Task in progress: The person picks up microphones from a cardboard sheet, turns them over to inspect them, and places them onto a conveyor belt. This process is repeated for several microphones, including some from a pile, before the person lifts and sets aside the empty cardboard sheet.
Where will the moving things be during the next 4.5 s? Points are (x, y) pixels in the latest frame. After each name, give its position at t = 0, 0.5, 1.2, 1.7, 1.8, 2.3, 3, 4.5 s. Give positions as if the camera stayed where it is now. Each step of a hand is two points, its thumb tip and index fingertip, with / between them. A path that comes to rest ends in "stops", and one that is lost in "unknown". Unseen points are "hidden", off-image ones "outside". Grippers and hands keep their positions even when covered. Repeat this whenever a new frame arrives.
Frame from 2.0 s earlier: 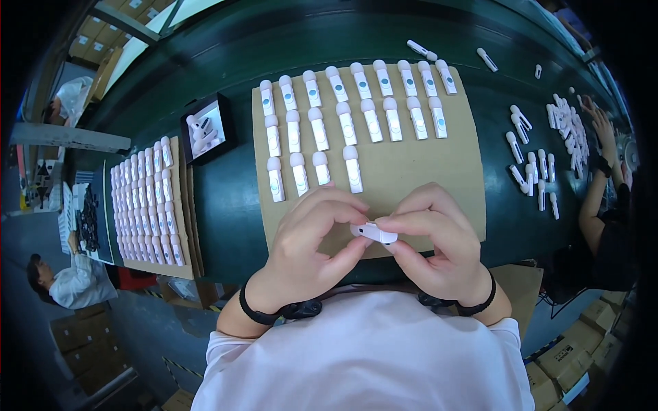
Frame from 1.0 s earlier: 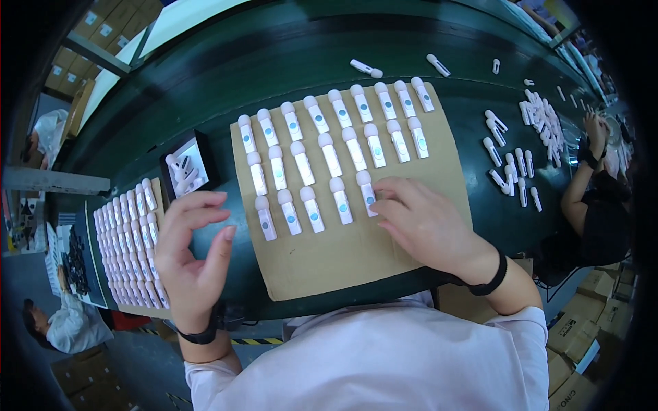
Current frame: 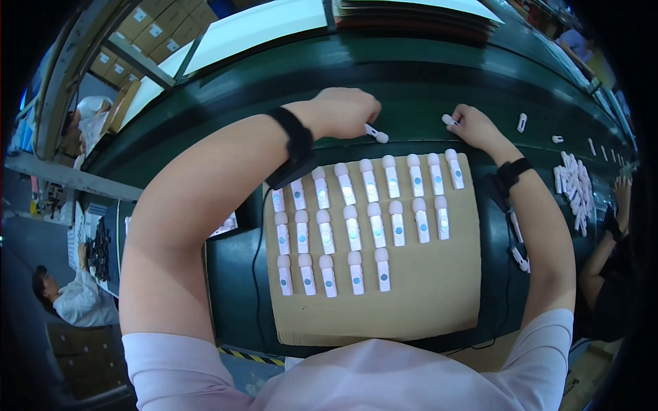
small white microphone: (374, 133) (372, 127) (282, 330) (319, 337) (322, 338) (324, 342) (339, 333) (400, 260)
small white microphone: (452, 122) (467, 114) (404, 364) (369, 352) (370, 351) (380, 343) (375, 338) (427, 266)
left hand: (360, 127)/(363, 124) (359, 131)/(360, 125) (296, 331)/(290, 311) (321, 340)/(322, 326) (324, 342)/(325, 327) (325, 340)/(325, 327) (335, 331)/(338, 319) (399, 298)/(406, 287)
right hand: (450, 127)/(458, 122) (476, 121)/(478, 112) (433, 323)/(441, 303) (386, 331)/(389, 317) (384, 332)/(386, 319) (379, 337)/(380, 324) (391, 330)/(386, 319) (433, 287)/(432, 281)

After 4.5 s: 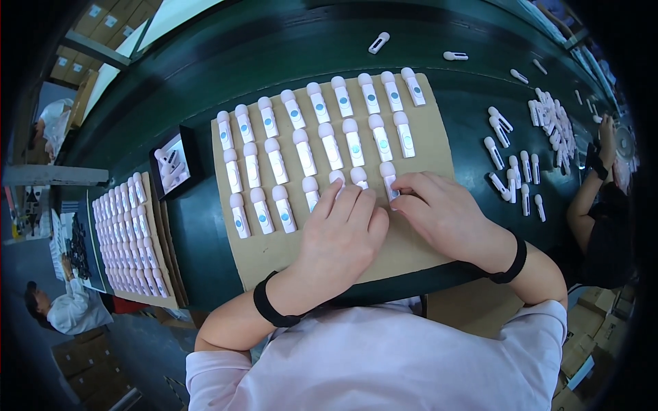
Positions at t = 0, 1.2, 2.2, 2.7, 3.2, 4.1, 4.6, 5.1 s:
small white microphone: (379, 42) (369, 33) (376, 254) (364, 255) (442, 156) (425, 129) stops
small white microphone: (455, 55) (455, 55) (455, 55) (455, 55) (455, 55) (455, 55) (455, 55) (306, 63)
small white microphone: (519, 76) (519, 76) (519, 76) (519, 76) (519, 76) (519, 76) (433, 58) (429, 53)
left hand: (367, 228)/(374, 214) (323, 239)/(327, 225) (375, 260)/(362, 243) (360, 261)/(361, 241) (335, 262)/(333, 241) (284, 237)/(281, 224) (288, 91)/(281, 94) (296, 72)/(290, 65)
right hand: (406, 215)/(402, 206) (391, 41)/(389, 35) (387, 245)/(382, 217) (377, 256)/(375, 220) (452, 175)/(452, 156) (443, 147)/(443, 135) (437, 64)/(435, 54) (432, 61)/(431, 53)

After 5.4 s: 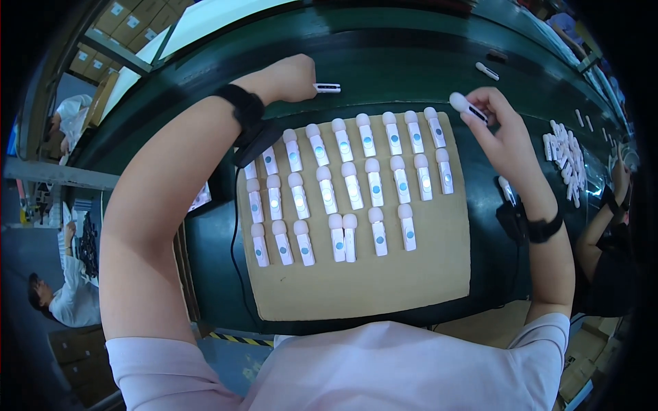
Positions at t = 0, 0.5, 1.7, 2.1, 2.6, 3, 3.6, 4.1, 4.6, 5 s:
small white microphone: (324, 88) (324, 300) (324, 318) (340, 313) (371, 305) (386, 300) (407, 298) (456, 229) (449, 218) (449, 216)
small white microphone: (469, 108) (426, 317) (380, 328) (379, 312) (417, 284) (430, 243) (429, 222) stops
left hand: (311, 93)/(304, 86) (316, 278)/(329, 249) (327, 310)/(324, 293) (342, 305)/(339, 294) (362, 300)/(366, 289) (373, 297)/(380, 285) (394, 298)/(405, 284) (373, 301)/(382, 287) (319, 296)/(320, 281) (309, 302)/(309, 286)
right hand: (469, 119)/(470, 106) (423, 289)/(430, 268) (390, 310)/(393, 294) (394, 299)/(387, 289) (425, 278)/(425, 269) (440, 260)/(437, 253) (422, 302)/(424, 287) (462, 250)/(465, 246) (462, 237)/(463, 231) (477, 122)/(476, 110)

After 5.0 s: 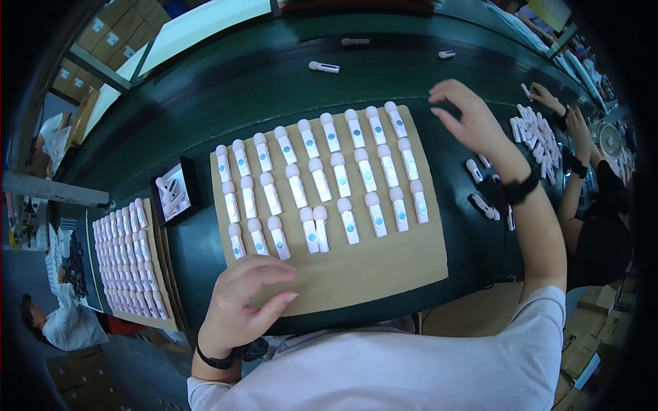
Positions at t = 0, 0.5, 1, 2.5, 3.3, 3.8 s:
small white microphone: (446, 54) (437, 55) (431, 75) (281, 318) (252, 291) (242, 285)
left hand: (288, 295)/(286, 279) (256, 284)/(249, 269) (271, 289)/(269, 275) (286, 307)/(281, 296) (203, 266)/(200, 261) (187, 139)/(184, 136)
right hand: (440, 113)/(438, 101) (439, 59)/(437, 50) (435, 83)/(429, 72) (311, 306)/(299, 300) (278, 313)/(264, 306) (309, 314)/(288, 298)

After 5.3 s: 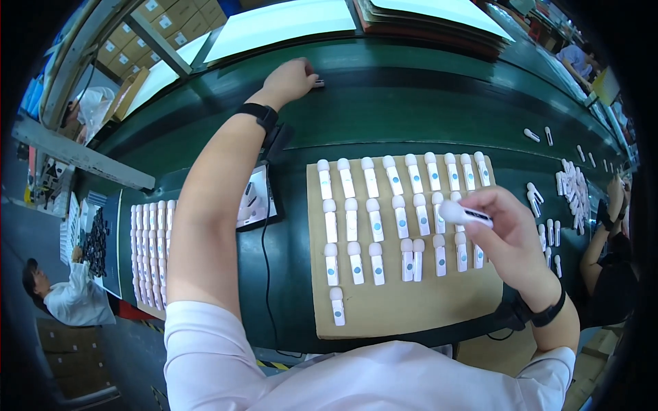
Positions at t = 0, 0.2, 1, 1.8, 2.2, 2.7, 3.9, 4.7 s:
small white microphone: (466, 215) (493, 231) (443, 308) (432, 329) (434, 329) (433, 326) (384, 307) (387, 303)
small white microphone: (315, 83) (305, 84) (300, 290) (358, 329) (386, 345) (391, 336) (363, 307) (368, 304)
left hand: (312, 80)/(309, 75) (299, 87)/(297, 80) (293, 290)/(284, 264) unknown
right hand: (467, 226)/(464, 207) (490, 249)/(492, 229) (430, 315)/(436, 296) (418, 332)/(425, 318) (422, 331)/(427, 320) (429, 325)/(429, 312) (392, 330)/(385, 323) (510, 157)/(510, 146)

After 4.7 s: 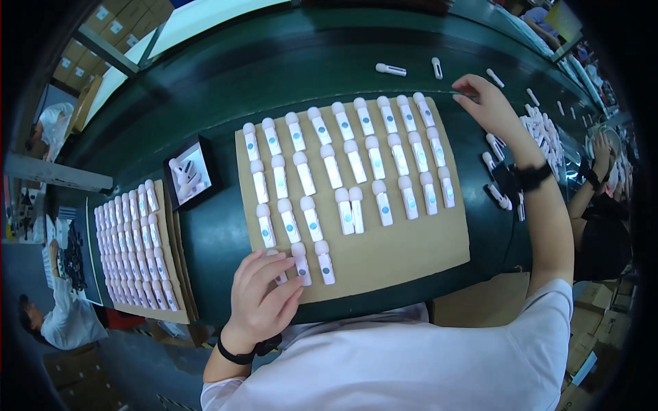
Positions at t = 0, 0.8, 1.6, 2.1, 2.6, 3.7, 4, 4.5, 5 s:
small white microphone: (391, 70) (368, 70) (353, 304) (317, 297) (314, 293) (323, 297) (328, 286) (353, 290) (360, 281)
small white microphone: (437, 68) (376, 55) (359, 260) (377, 285) (373, 287) (378, 290) (382, 292) (371, 292) (383, 274)
left hand: (296, 290)/(299, 282) (271, 272)/(271, 264) (346, 300)/(353, 286) (327, 305)/(323, 286) (317, 303)/(316, 282) (325, 308)/(326, 286) (325, 293)/(330, 275) (344, 294)/(349, 281) (354, 288)/(360, 280)
right hand: (458, 99)/(457, 89) (384, 72)/(385, 70) (387, 289)/(380, 280) (394, 284)/(389, 266) (382, 286)/(379, 268) (381, 291)/(379, 278) (390, 285)/(390, 266) (377, 287)/(370, 272) (392, 277)/(390, 267)

